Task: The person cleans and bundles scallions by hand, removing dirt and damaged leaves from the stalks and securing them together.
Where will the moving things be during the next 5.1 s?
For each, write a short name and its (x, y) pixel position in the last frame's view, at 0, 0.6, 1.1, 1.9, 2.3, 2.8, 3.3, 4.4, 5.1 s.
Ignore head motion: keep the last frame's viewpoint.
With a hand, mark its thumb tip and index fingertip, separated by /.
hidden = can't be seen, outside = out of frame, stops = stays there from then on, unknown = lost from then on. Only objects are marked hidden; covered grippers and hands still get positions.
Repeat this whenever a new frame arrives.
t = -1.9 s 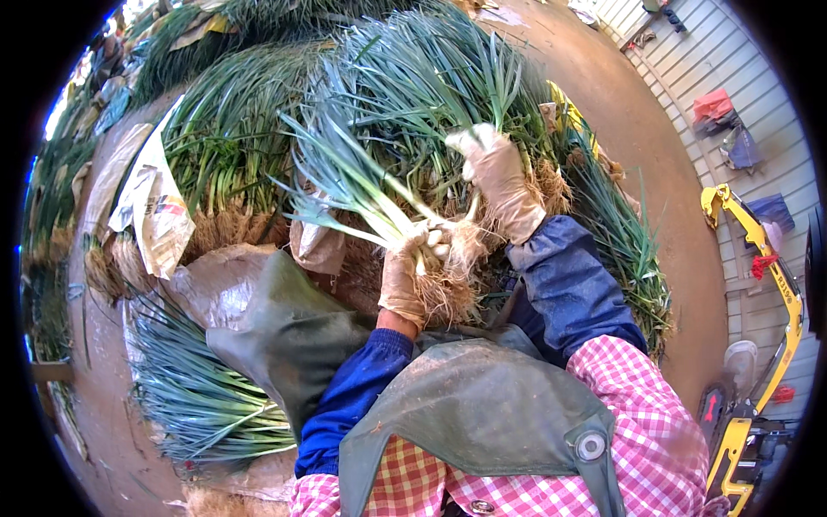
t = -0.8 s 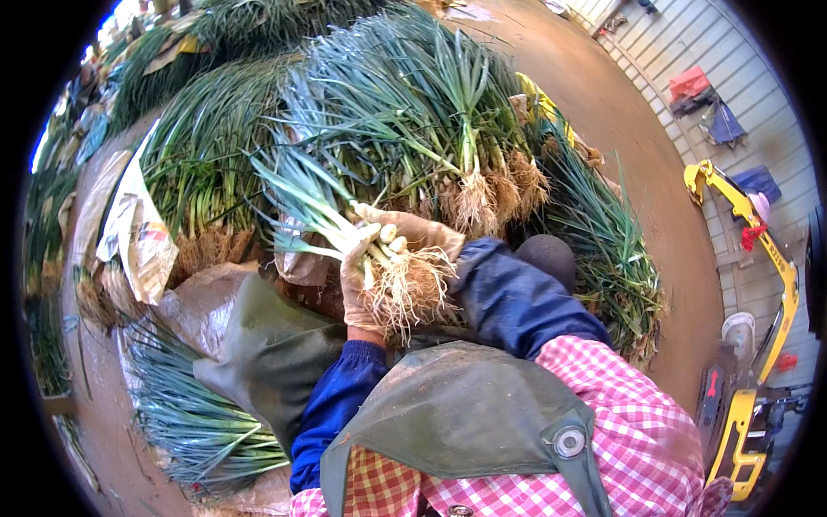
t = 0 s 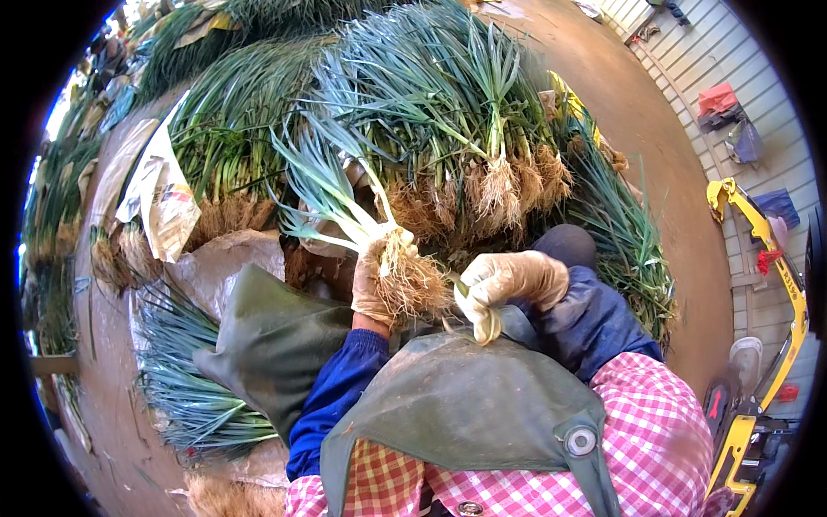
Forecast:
bunch of scallions: (355, 220) (362, 218) (368, 216) (358, 211) (372, 202) (352, 208) (401, 179) (382, 187) (382, 196)
single scallion: hidden hidden hidden hidden hidden hidden hidden (410, 168) (417, 150)
left hand: (384, 235)/(393, 229) (389, 236)/(407, 226) (395, 231)/(407, 221) (392, 229)/(406, 212) (408, 235)/(419, 225) (384, 223)/(397, 197) (446, 209)/(458, 196) (418, 207)/(431, 195) (411, 212)/(423, 201)
right hand: (466, 303)/(477, 314) (397, 209)/(393, 218) (403, 249)/(398, 251) (460, 305)/(461, 302) (387, 134)/(388, 128) (465, 247)/(448, 236) (485, 163)/(488, 166) (429, 175)/(429, 181) (418, 160)/(406, 169)

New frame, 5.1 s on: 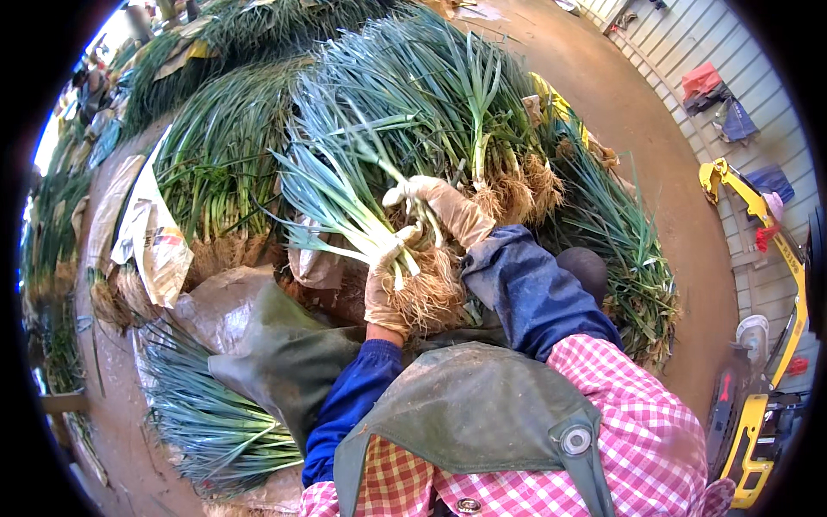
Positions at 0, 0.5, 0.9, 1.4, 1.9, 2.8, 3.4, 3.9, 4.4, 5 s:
bunch of scallions: (368, 230) (352, 231) (345, 234) (347, 223) (351, 223) (350, 227) (357, 230) (358, 228) (330, 242) (340, 252)
single scallion: (399, 178) (368, 183) (361, 179) (360, 163) hidden hidden hidden hidden hidden hidden
long green scallion leaf: hidden hidden hidden hidden hidden (328, 268) (311, 214) (314, 270) (362, 241) (434, 134)
left hand: (399, 245)/(410, 230) (397, 256)/(408, 245) (384, 253)/(393, 241) (381, 248)/(395, 236) (389, 255)/(403, 247) (386, 256)/(401, 249) (392, 250)/(398, 245) (377, 253)/(393, 239) (348, 253)/(361, 240) (367, 265)/(383, 246)
right hand: (401, 188)/(391, 198) (353, 172)/(358, 174) (379, 180)/(373, 182) (417, 195)/(399, 184) (382, 202)/(377, 210) (409, 275)/(389, 257) (371, 229)/(370, 219) (393, 275)/(390, 255) (456, 308)/(454, 306) (424, 183)/(413, 202)

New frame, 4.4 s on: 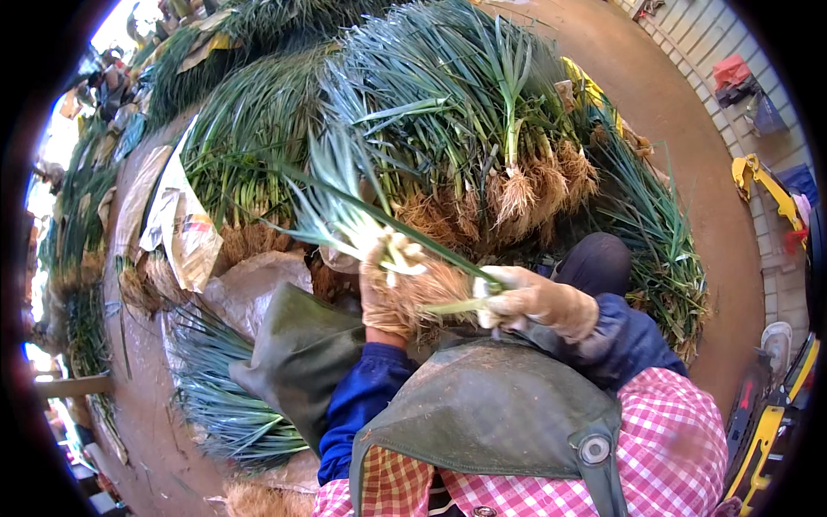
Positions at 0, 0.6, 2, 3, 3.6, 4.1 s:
bunch of scallions: (362, 226) (371, 236) (398, 242) (419, 232) (636, 109) (608, 90)
long green scallion leaf: (394, 226) (468, 118) hidden hidden hidden hidden
left hand: (380, 238)/(393, 224) (398, 250)/(416, 231) (432, 275)/(437, 246) (458, 319)/(459, 266) (495, 322)/(500, 307) (539, 294)/(506, 245)
right hand: (487, 297)/(485, 295) (458, 168)/(447, 187) (443, 271)/(435, 259) (475, 184)/(374, 211) (679, 74)/(668, 61) (621, 79)/(610, 66)

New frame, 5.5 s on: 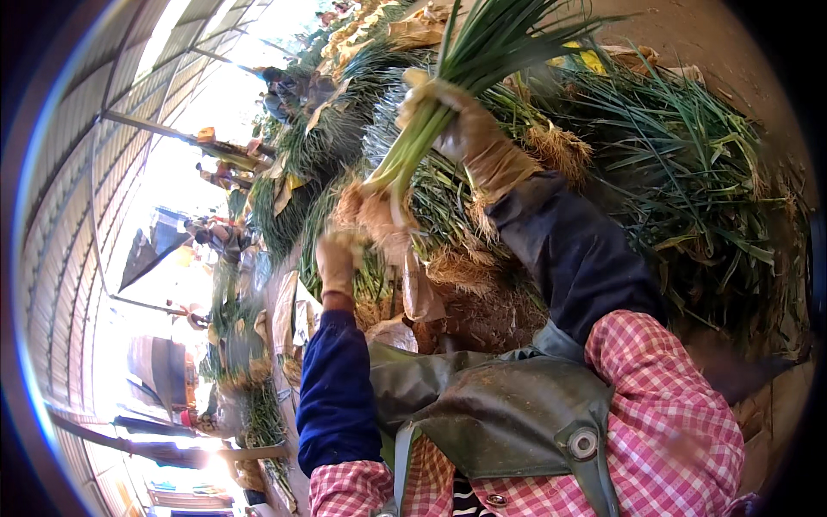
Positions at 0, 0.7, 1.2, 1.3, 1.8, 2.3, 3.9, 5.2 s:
bunch of scallions: (433, 110) (427, 110) (379, 119) (366, 101) (296, 126) (270, 208) hidden (412, 435)
left hand: (344, 243)/(347, 241) (401, 171)/(396, 163) (313, 179)/(318, 168) (286, 169)/(295, 165) (227, 219)/(235, 208) (138, 267)/(131, 261) unknown
right hand: (432, 88)/(414, 91) (404, 120)/(392, 123) (454, 140)/(452, 133) (486, 115)/(480, 116) (344, 159)/(383, 113) (672, 65)/(657, 59) (453, 195)/(457, 208) (510, 176)/(513, 187)

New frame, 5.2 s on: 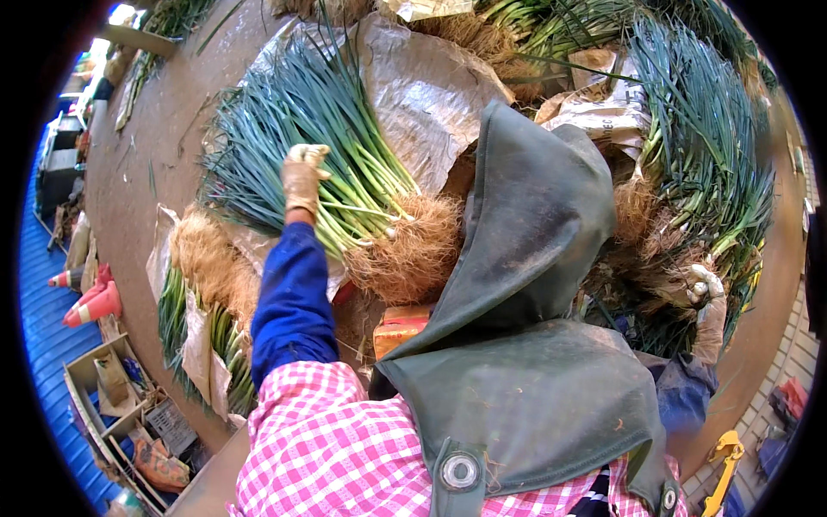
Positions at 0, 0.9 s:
left hand: (320, 145)/(324, 146) (345, 141)/(338, 134)

